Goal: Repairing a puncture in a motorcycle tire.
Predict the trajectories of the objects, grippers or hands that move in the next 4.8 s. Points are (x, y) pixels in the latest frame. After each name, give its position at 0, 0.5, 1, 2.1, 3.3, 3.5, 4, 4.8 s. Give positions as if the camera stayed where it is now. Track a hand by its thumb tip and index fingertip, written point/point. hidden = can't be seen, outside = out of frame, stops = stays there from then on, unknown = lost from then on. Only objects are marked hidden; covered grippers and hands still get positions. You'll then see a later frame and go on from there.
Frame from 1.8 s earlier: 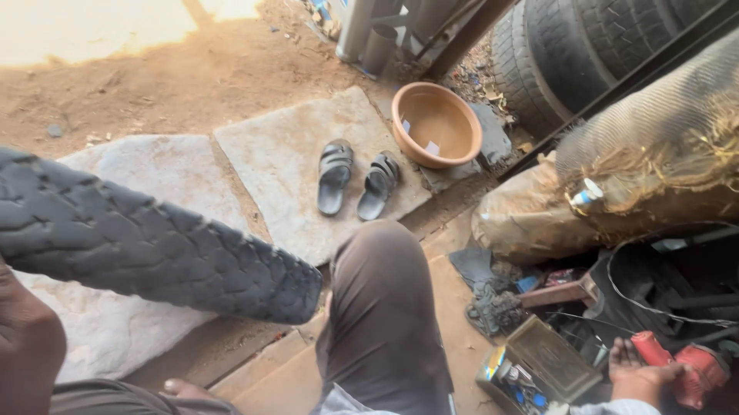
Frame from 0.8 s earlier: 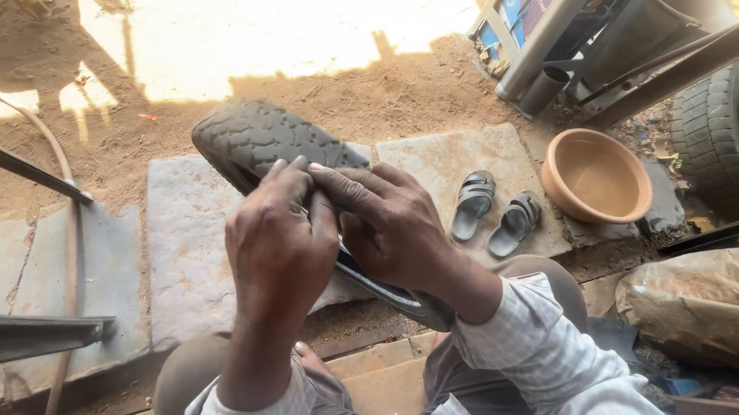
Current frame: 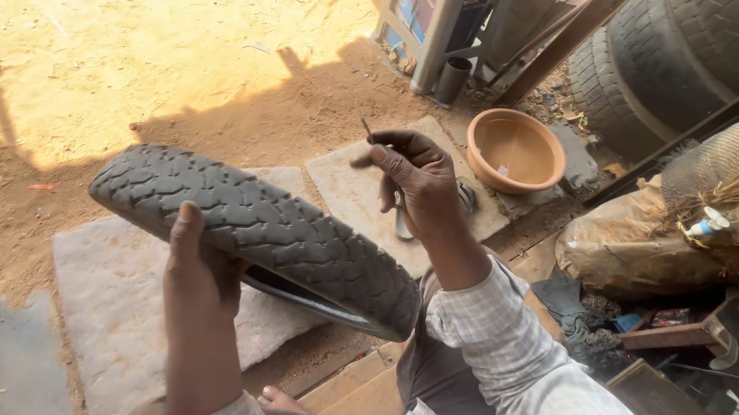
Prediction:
black motorcycle tire: (263, 228) (243, 235) (218, 240) (209, 242) (206, 239) (206, 239) (208, 239) (232, 202)
thin metal pick tool: (369, 136) (340, 185) (311, 235) (331, 248) (327, 265) (327, 266) (329, 266) (335, 245)
left hand: (188, 207)/(223, 194) (193, 229)/(207, 209) (159, 233)/(190, 209) (148, 239)/(180, 207) (133, 237)/(168, 207) (136, 238)/(171, 208) (138, 237)/(173, 208) (268, 266)/(284, 229)
right hand: (384, 152)/(376, 139) (360, 198)/(346, 183) (339, 251)/(322, 234) (363, 250)/(345, 238) (356, 267)/(337, 264) (356, 268)/(337, 264) (354, 269)/(336, 262) (363, 256)/(348, 248)

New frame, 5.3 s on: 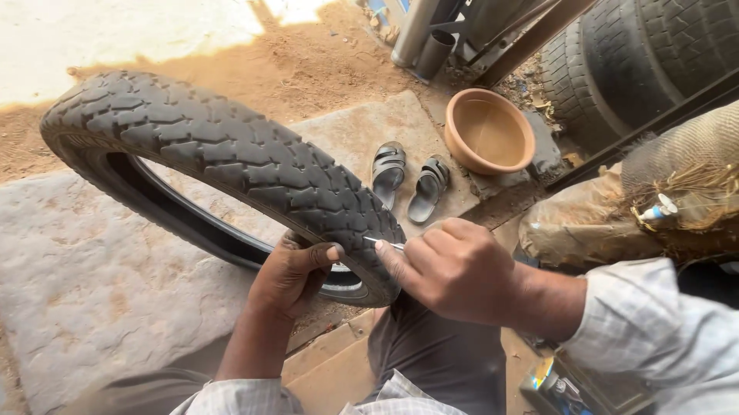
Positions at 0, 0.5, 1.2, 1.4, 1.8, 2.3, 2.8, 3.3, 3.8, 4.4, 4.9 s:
black motorcycle tire: (237, 167) (240, 170) (216, 176) (216, 171) (213, 174) (224, 169) (232, 169) (223, 172) (221, 176) (212, 183) (210, 182)
thin metal pick tool: (388, 243) (381, 240) (372, 237) (370, 241) (396, 249) (400, 251) (395, 247) (374, 248) (379, 242) (385, 236) (377, 250)
left hand: (339, 252)/(339, 222) (349, 256)/(356, 222) (328, 266)/(341, 223) (325, 262)/(337, 221) (325, 264)/(338, 225) (325, 262)/(336, 220) (327, 264)/(336, 218) (328, 265)/(336, 220) (343, 279)/(352, 234) (333, 276)/(345, 229) (330, 278)/(341, 235)
right hand: (410, 266)/(384, 248) (391, 219)/(395, 226) (397, 235)/(380, 234) (396, 257)/(378, 247) (433, 267)/(414, 247) (431, 265)/(418, 249) (425, 262)/(412, 245) (405, 254)/(389, 241) (398, 246)/(404, 235) (402, 233)/(408, 230) (406, 268)/(405, 258)

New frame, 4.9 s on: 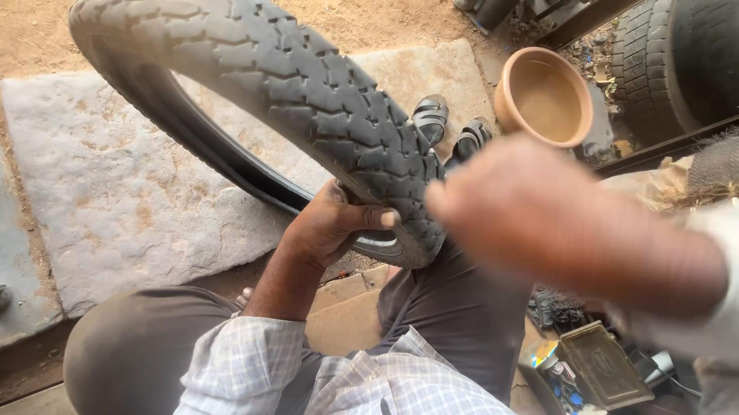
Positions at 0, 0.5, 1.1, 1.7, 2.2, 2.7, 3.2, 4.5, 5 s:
black motorcycle tire: (283, 98) (297, 95) (302, 96) (305, 99) (303, 112) (286, 111) (257, 110) (208, 106) (221, 104)
thin metal pick tool: (439, 202) (433, 217) (434, 225) (432, 208) (461, 168) (424, 193) (426, 193) (294, 144) (314, 149)
left hand: (393, 221)/(405, 180) (394, 209)/(402, 173) (390, 214)/(402, 172) (385, 210)/(395, 167) (376, 215)/(385, 169) (332, 194)/(344, 148) (248, 150)/(274, 109) (204, 135)/(239, 96) (225, 140)/(255, 104)
right hand: (477, 223)/(477, 214) (454, 255)/(449, 225) (435, 242)/(441, 231) (442, 216)/(447, 203) (472, 181)/(462, 175) (444, 211)/(435, 194) (441, 209)/(441, 203) (322, 169)/(314, 147) (345, 172)/(334, 151)

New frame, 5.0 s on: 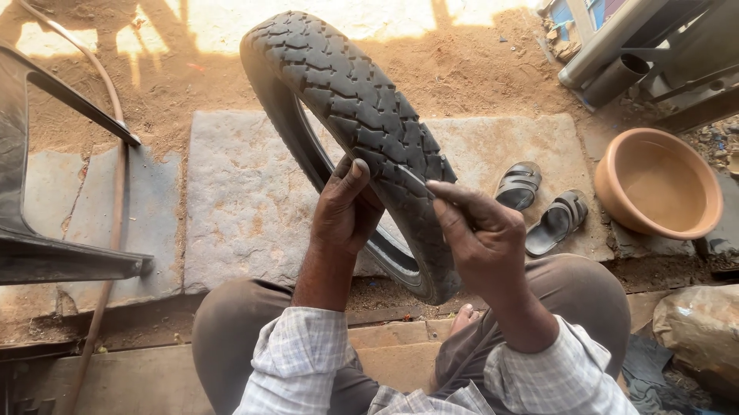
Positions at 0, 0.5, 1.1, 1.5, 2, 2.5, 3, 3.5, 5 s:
black motorcycle tire: (358, 136) (383, 133) (395, 135) (420, 134) (413, 133) (412, 136) (401, 129) (413, 129) (387, 133)
thin metal pick tool: (420, 181) (451, 196) (473, 206) (507, 235) (504, 234) (510, 231) (516, 228) (522, 226) (474, 226)
left hand: (355, 162)/(380, 140) (390, 173)/(407, 149) (414, 189)/(428, 162) (475, 221)/(474, 189) (479, 229)/(479, 200) (483, 231)/(484, 204) (482, 238)/(490, 207) (484, 242)/(496, 208) (395, 178)/(413, 150)
right hand: (443, 205)/(437, 186) (471, 218)/(463, 198) (497, 223)/(488, 208) (522, 261)/(518, 246) (518, 257)/(522, 252) (521, 263)/(535, 265) (527, 219)/(528, 222) (531, 217)/(531, 209) (492, 252)/(486, 227)

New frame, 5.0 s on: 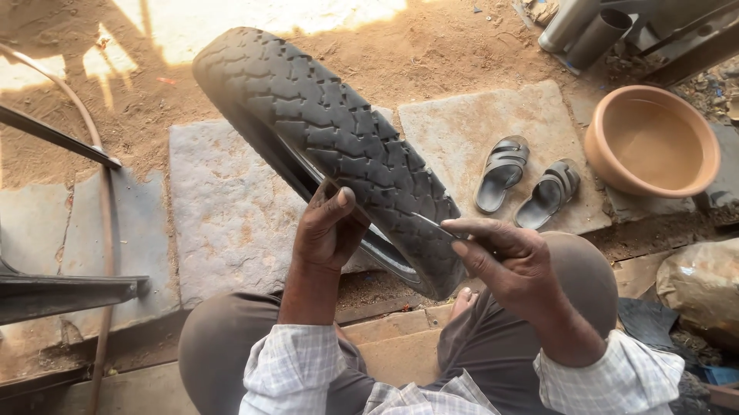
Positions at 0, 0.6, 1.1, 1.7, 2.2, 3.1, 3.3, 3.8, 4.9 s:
black motorcycle tire: (335, 144) (334, 145) (336, 145) (347, 140) (355, 136) (332, 140) (334, 142) (332, 140) (366, 124)
thin metal pick tool: (440, 228) (432, 222) (433, 221) (434, 219) (445, 225) (422, 216) (425, 221) (419, 227) (471, 218)
left hand: (346, 192)/(368, 157) (354, 197)/(374, 161) (358, 199)/(377, 164) (381, 211)/(399, 183) (404, 217)/(417, 189) (356, 201)/(379, 168) (356, 200)/(377, 167) (354, 203)/(378, 174) (439, 220)/(443, 187)
right hand: (461, 253)/(452, 228) (452, 246)/(443, 223) (453, 246)/(444, 223) (461, 228)/(458, 223) (467, 254)/(454, 233) (431, 238)/(430, 224) (435, 242)/(434, 225) (432, 250)/(428, 233) (494, 241)/(483, 221)

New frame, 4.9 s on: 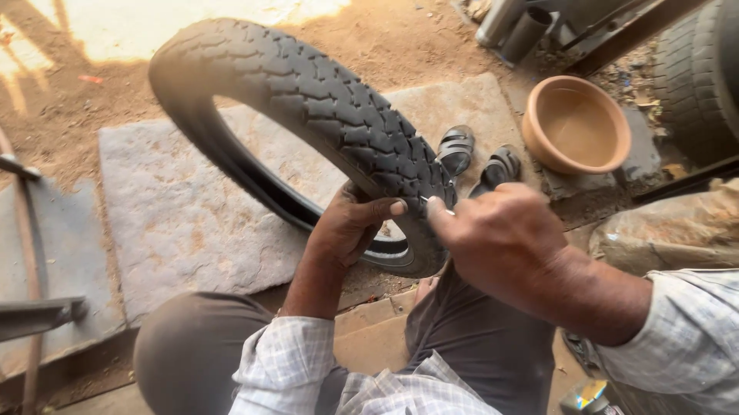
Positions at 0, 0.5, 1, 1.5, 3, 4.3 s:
black motorcycle tire: (321, 121) (292, 127) (287, 128) (286, 132) (290, 142) (262, 148)
thin metal pick tool: (430, 202) (423, 189) (433, 188) (442, 186) (405, 191) (376, 216)
left hand: (401, 208)/(401, 177) (396, 199)/(389, 170) (381, 197)/(374, 165) (377, 197)/(373, 166) (312, 174)/(331, 145) (227, 152)/(265, 131)
right hand: (453, 220)/(440, 204) (435, 213)/(430, 192) (430, 203)/(431, 183) (439, 205)/(443, 182) (424, 214)/(418, 192) (397, 234)/(387, 216)

